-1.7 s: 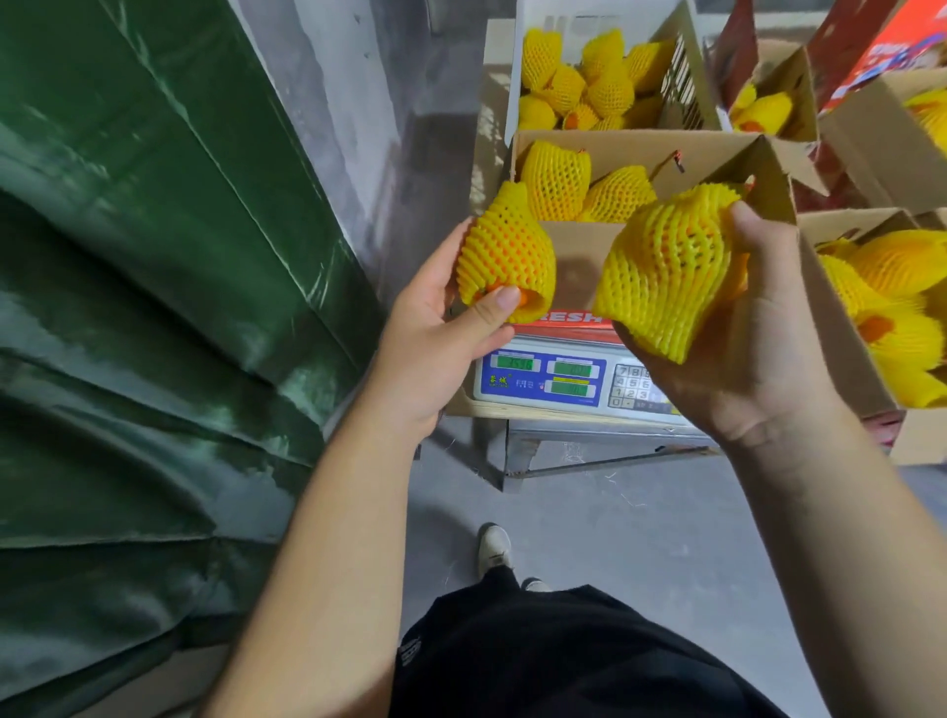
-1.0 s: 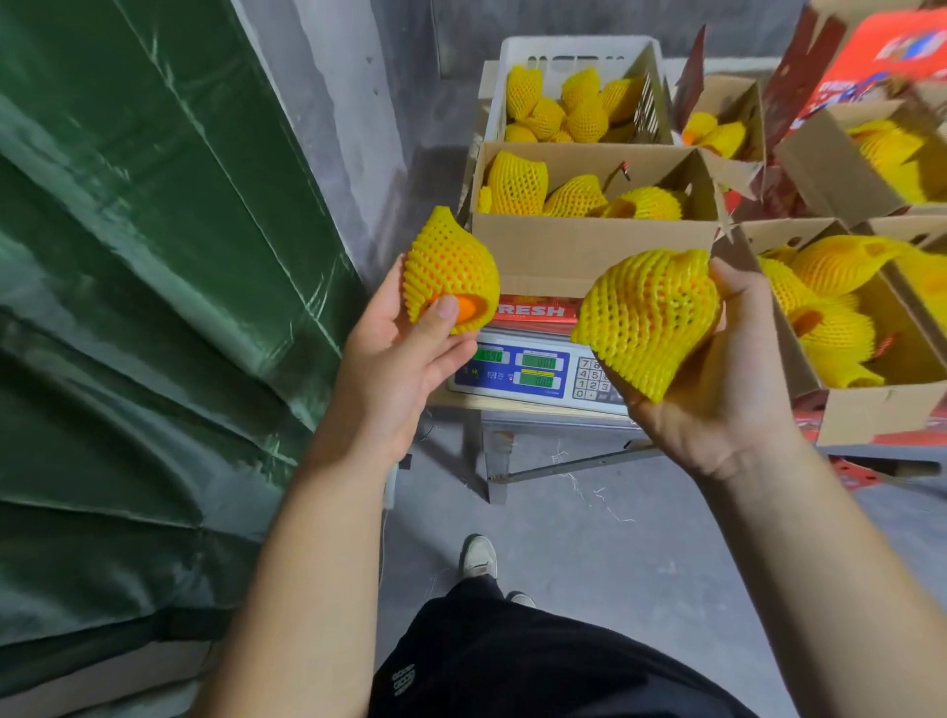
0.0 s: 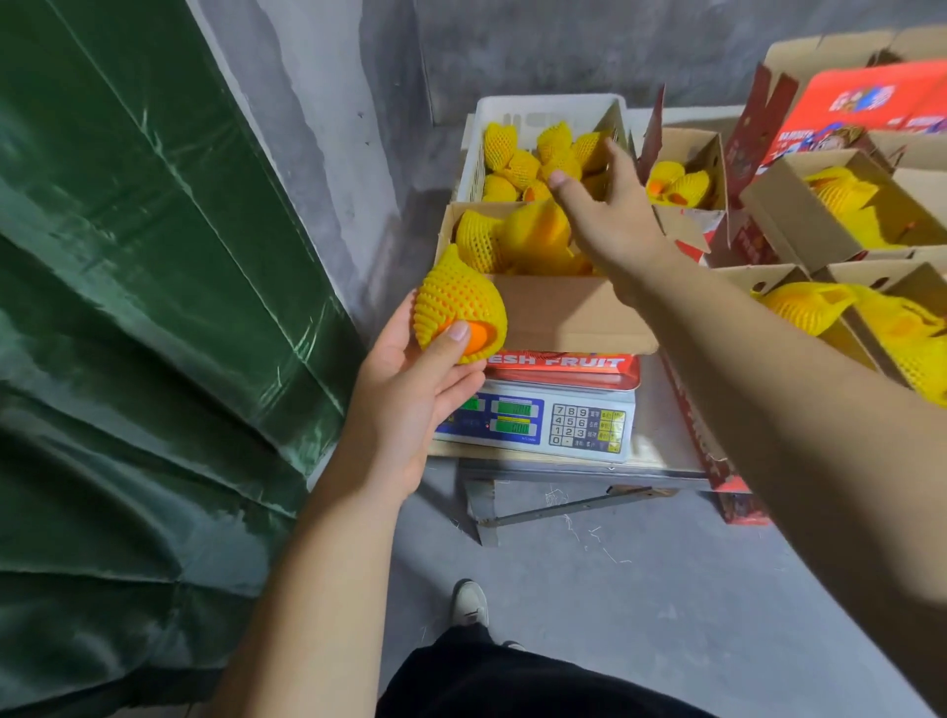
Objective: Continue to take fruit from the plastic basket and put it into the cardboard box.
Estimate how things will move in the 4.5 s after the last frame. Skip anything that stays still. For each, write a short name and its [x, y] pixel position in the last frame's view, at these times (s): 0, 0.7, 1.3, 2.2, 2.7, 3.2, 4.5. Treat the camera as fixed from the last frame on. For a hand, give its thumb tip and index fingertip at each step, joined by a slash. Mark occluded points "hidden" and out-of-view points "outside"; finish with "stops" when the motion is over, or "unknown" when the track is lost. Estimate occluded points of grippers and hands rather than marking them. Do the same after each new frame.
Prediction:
orange fruit in yellow foam net: [536, 237] hidden hidden [521, 263] stops
orange fruit in yellow foam net: [459, 309] [486, 312] [481, 253] [600, 189] [604, 268] stops
left hand: [461, 324]/[440, 288] [472, 335]/[448, 287] [442, 301]/[432, 267] [476, 340]/[478, 308] [428, 338]/[430, 302] [400, 348]/[402, 318] [504, 174]/[513, 180]
right hand: [548, 172]/[601, 146] [477, 297]/[465, 274] [488, 217]/[485, 220] [558, 206]/[623, 148] [556, 270]/[563, 227] [527, 305]/[521, 277] [572, 127]/[584, 119]

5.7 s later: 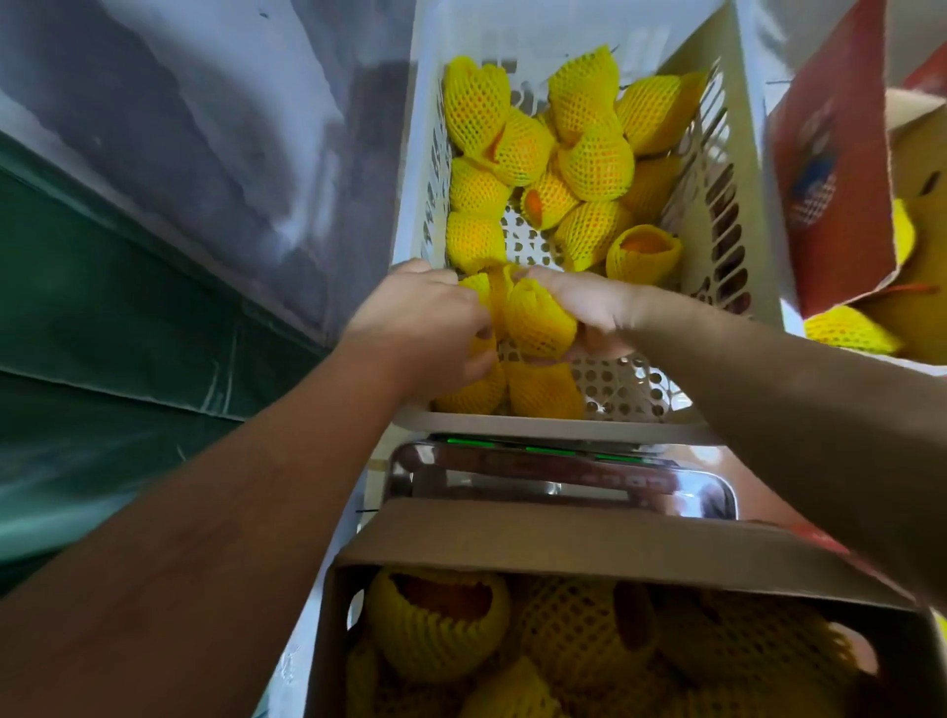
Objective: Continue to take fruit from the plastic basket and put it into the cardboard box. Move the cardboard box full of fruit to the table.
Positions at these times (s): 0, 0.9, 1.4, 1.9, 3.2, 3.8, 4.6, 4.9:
orange fruit in yellow foam net: [511, 693] [511, 693] [511, 693] [511, 693] outside hidden hidden hidden
orange fruit in yellow foam net: [740, 699] [740, 699] [740, 699] [740, 699] outside hidden hidden hidden
orange fruit in yellow foam net: [539, 315] [783, 566] [672, 578] [672, 578] [673, 594] outside outside outside
open cardboard fruit box: [621, 629] [621, 629] [621, 629] [621, 629] [550, 623] outside outside outside
left hand: [505, 343]/[486, 329] outside outside outside [356, 679]/[381, 673] outside unknown
right hand: [500, 282]/[500, 302] outside/[906, 666] outside unknown

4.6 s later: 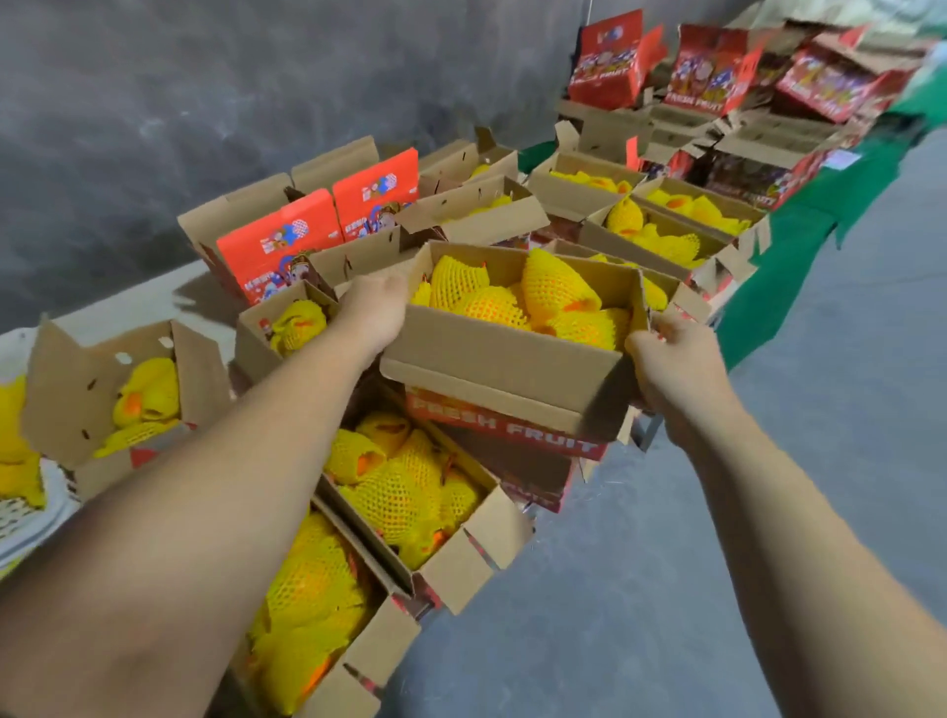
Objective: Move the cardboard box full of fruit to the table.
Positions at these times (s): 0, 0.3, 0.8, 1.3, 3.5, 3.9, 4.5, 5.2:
orange fruit in yellow foam net: [490, 308] [480, 308] [477, 308] [477, 308] [652, 145] [663, 145] [669, 137] [669, 137]
orange fruit in yellow foam net: [583, 330] [581, 332] [572, 330] hidden [736, 102] [737, 125] [756, 97] hidden
orange fruit in yellow foam net: [556, 287] [553, 287] [556, 288] [556, 288] [713, 126] [709, 138] [703, 144] [703, 144]
open cardboard fruit box: [518, 348] [507, 349] [539, 348] [539, 348] [669, 233] [664, 225] [642, 231] [642, 231]
open cardboard fruit box: [363, 259] [363, 259] [363, 259] [363, 259] [363, 259] [363, 259] [363, 259] [393, 271]
left hand: [393, 279]/[402, 292] [388, 278]/[395, 293] [331, 424]/[320, 393] [181, 475]/[176, 454] [593, 135]/[624, 109] [609, 131]/[605, 133] [606, 173]/[600, 163] [459, 288]/[449, 282]
right hand: [633, 338]/[624, 344] [635, 322]/[637, 307] [428, 426]/[435, 368] [278, 427]/[285, 400] unknown

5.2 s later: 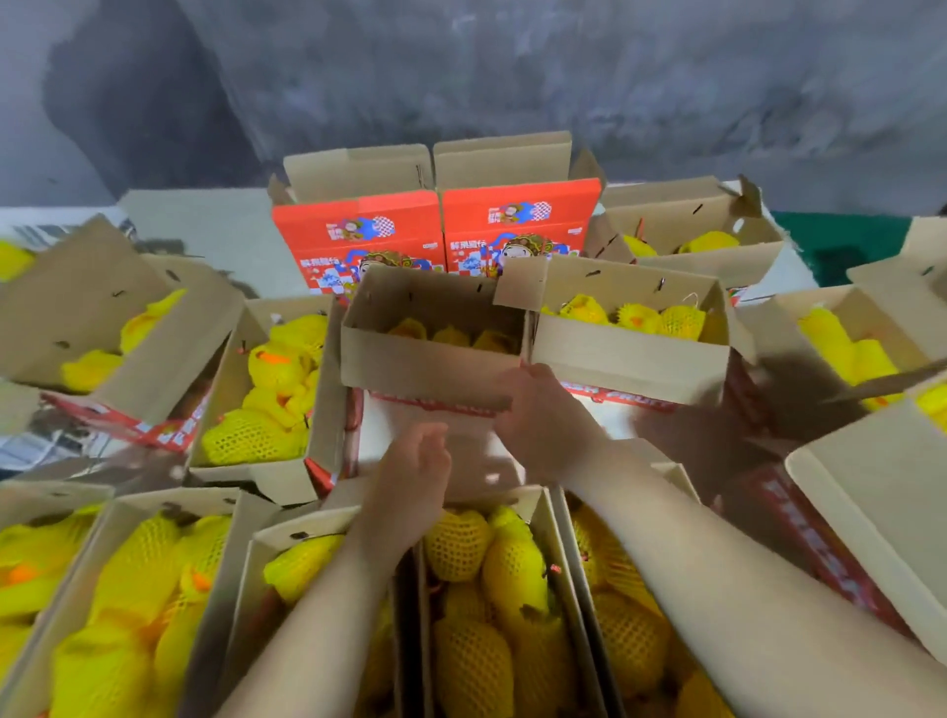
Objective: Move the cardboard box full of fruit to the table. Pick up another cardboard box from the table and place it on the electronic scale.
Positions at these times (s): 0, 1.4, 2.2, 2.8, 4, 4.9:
open cardboard fruit box: [436, 340] [468, 421] [468, 352] [513, 444] outside outside
left hand: [438, 451]/[445, 425] [382, 443]/[373, 419] [314, 415]/[318, 355] [285, 552]/[263, 468] unknown
right hand: [501, 431]/[500, 390] [564, 427]/[555, 384] [626, 384]/[620, 307] [749, 583]/[769, 497] unknown

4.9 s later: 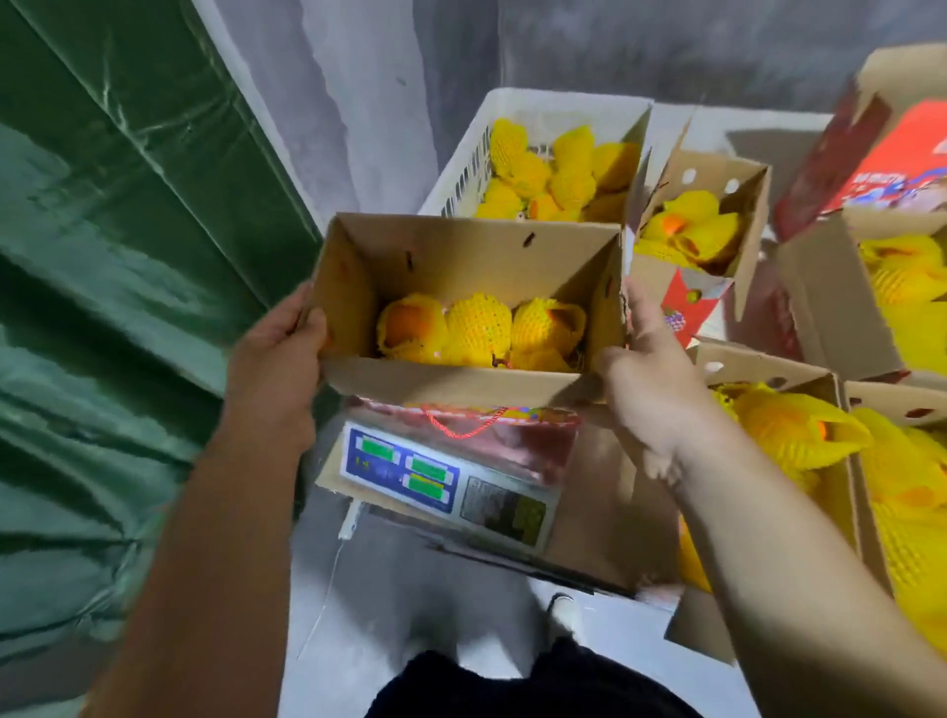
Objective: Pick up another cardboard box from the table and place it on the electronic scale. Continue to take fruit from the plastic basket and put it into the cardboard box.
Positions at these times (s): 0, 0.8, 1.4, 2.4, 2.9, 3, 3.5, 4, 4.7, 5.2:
orange fruit in yellow foam net: hidden [575, 234] [575, 234] [575, 234] [575, 234] [575, 234] hidden hidden [547, 252] [510, 177]
open cardboard fruit box: [471, 318] [454, 362] stops
orange fruit in yellow foam net: hidden [556, 225] [556, 225] [556, 225] [556, 225] [556, 225] [560, 226] [554, 232] [538, 198] [493, 74]
orange fruit in yellow foam net: hidden hidden hidden hidden [476, 236] [493, 241] [498, 246] [499, 255] [486, 244] [420, 213]
orange fruit in yellow foam net: hidden [491, 221] [491, 221] [491, 221] [491, 221] [491, 221] [491, 221] [491, 221] [504, 222] [438, 146]
left hand: [319, 321]/[322, 287] [271, 349]/[276, 329] [238, 392]/[241, 385] [366, 253]/[385, 249] [488, 220]/[496, 213] [478, 239]/[499, 224] [481, 279]/[504, 239] [484, 275]/[497, 240] [513, 226]/[506, 200] [446, 159]/[452, 138]
right hand: [598, 361]/[610, 273] [457, 412]/[457, 368] [323, 433]/[318, 398] [430, 280]/[428, 257] [572, 231]/[567, 202] [590, 239]/[581, 207] [561, 236]/[578, 223] [561, 245]/[565, 221] [522, 217]/[551, 201] [469, 94]/[505, 79]

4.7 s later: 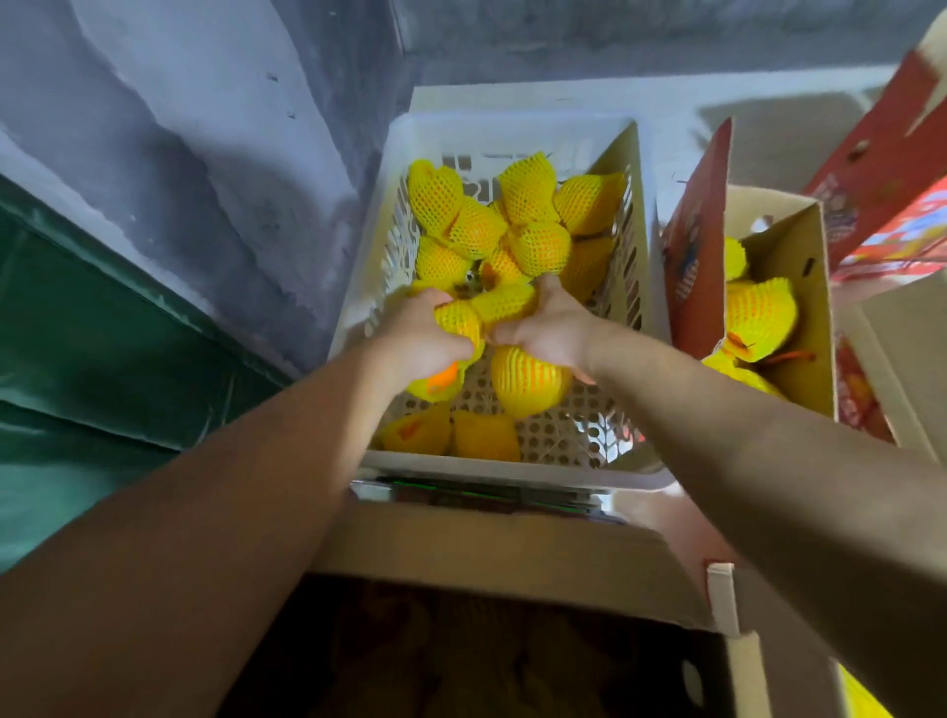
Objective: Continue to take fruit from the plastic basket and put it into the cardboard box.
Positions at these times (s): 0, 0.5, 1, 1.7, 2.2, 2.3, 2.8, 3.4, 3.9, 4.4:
orange fruit in yellow foam net: [530, 378] outside outside outside outside outside outside outside outside hidden
orange fruit in yellow foam net: [503, 303] [428, 510] outside outside outside outside hidden hidden hidden hidden
orange fruit in yellow foam net: [438, 376] outside outside hidden hidden hidden hidden hidden hidden hidden
orange fruit in yellow foam net: [456, 326] [303, 528] outside hidden hidden hidden hidden hidden hidden hidden
left hand: [473, 349]/[453, 298] [326, 660]/[338, 480] outside/[250, 637] outside/[482, 711] outside outside outside outside unknown
right hand: [486, 337]/[520, 291] [351, 632]/[454, 367] outside outside outside outside unknown

